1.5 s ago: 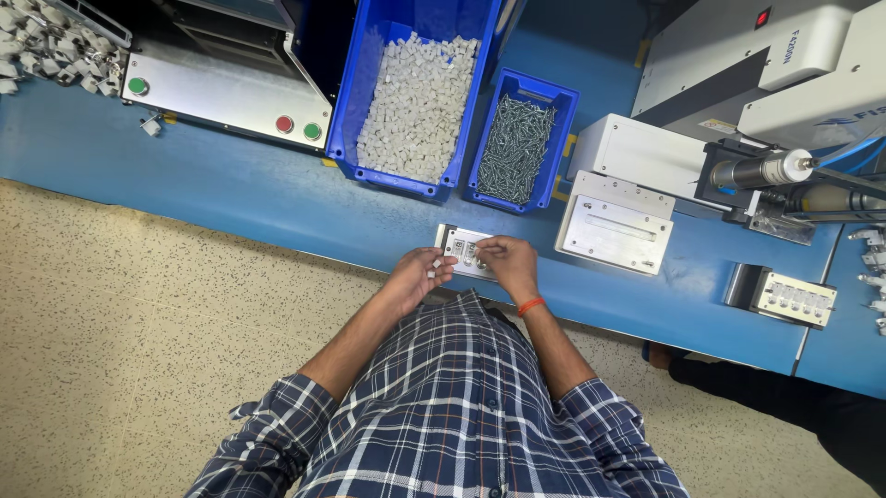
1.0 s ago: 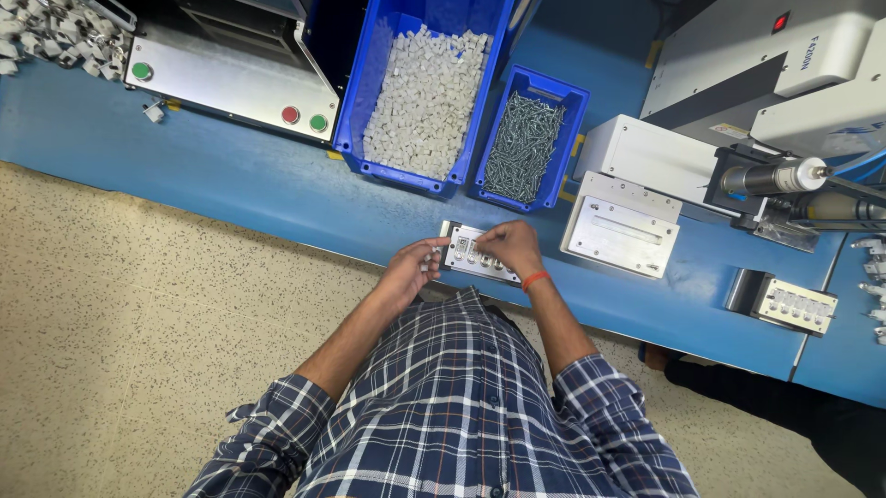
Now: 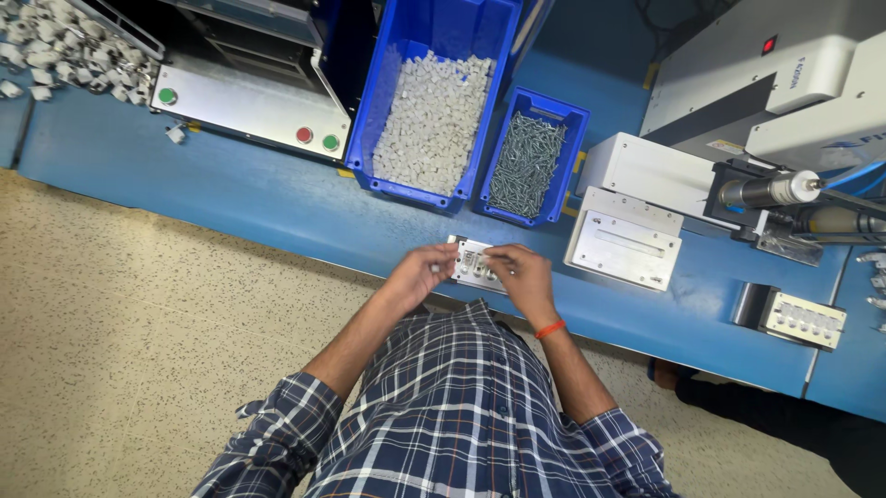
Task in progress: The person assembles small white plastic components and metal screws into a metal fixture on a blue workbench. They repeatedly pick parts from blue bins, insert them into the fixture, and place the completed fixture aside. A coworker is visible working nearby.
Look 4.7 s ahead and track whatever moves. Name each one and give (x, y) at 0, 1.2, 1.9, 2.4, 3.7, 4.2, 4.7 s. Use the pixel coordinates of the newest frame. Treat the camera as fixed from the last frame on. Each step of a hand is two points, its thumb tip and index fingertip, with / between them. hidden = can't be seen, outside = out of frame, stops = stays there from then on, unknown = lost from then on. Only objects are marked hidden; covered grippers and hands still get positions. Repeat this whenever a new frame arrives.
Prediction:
handful of white plastic parts: (436, 267) hidden (459, 242) hidden (443, 243) (405, 233) (127, 138)
left hand: (445, 254)/(456, 247) (437, 262)/(441, 245) (459, 247)/(458, 236) (485, 252)/(489, 245) (429, 224)/(453, 221) (409, 205)/(423, 203) (93, 132)/(101, 117)
right hand: (486, 262)/(486, 251) (466, 250)/(472, 243) (512, 272)/(516, 254) (520, 278)/(521, 265) (465, 234)/(470, 224) (377, 248)/(372, 220) (456, 235)/(458, 221)

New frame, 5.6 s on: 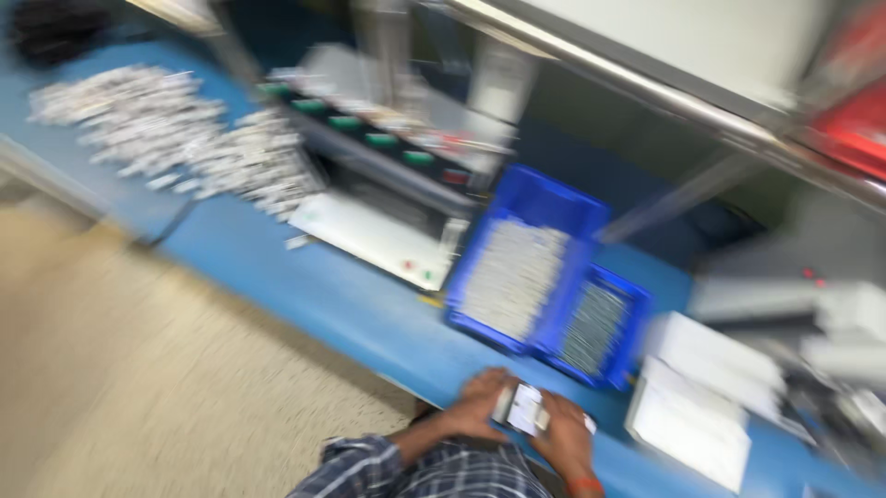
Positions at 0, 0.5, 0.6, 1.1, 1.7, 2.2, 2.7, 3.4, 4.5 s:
metal fixture plate with slots: (540, 414) (642, 469) outside outside outside stops
metal fixture plate with slots: outside outside outside outside outside (768, 496) (639, 388) (618, 380) (618, 380)
left hand: (506, 440)/(517, 380) (501, 418)/(513, 354) (497, 407)/(501, 334) (495, 379)/(480, 299) (477, 378)/(464, 300) (459, 378)/(447, 301) (463, 379)/(453, 302) (457, 377)/(449, 299) (457, 371)/(449, 292)
right hand: (534, 435)/(542, 388) (624, 481)/(642, 438) outside/(682, 473) outside outside outside/(789, 470) (657, 426)/(675, 372) (729, 424)/(745, 413) (715, 439)/(730, 432)

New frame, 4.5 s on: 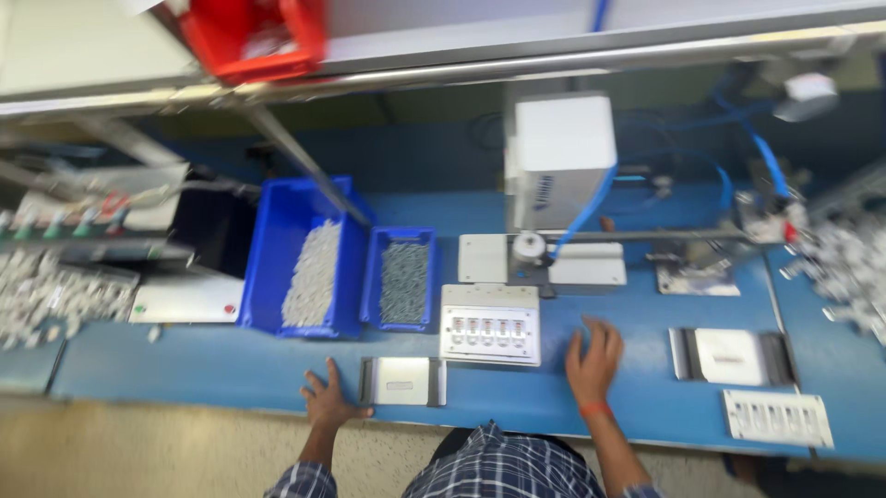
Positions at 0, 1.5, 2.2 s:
right hand: (578, 334)/(585, 319) (566, 375)/(582, 354) (565, 374)/(581, 353)

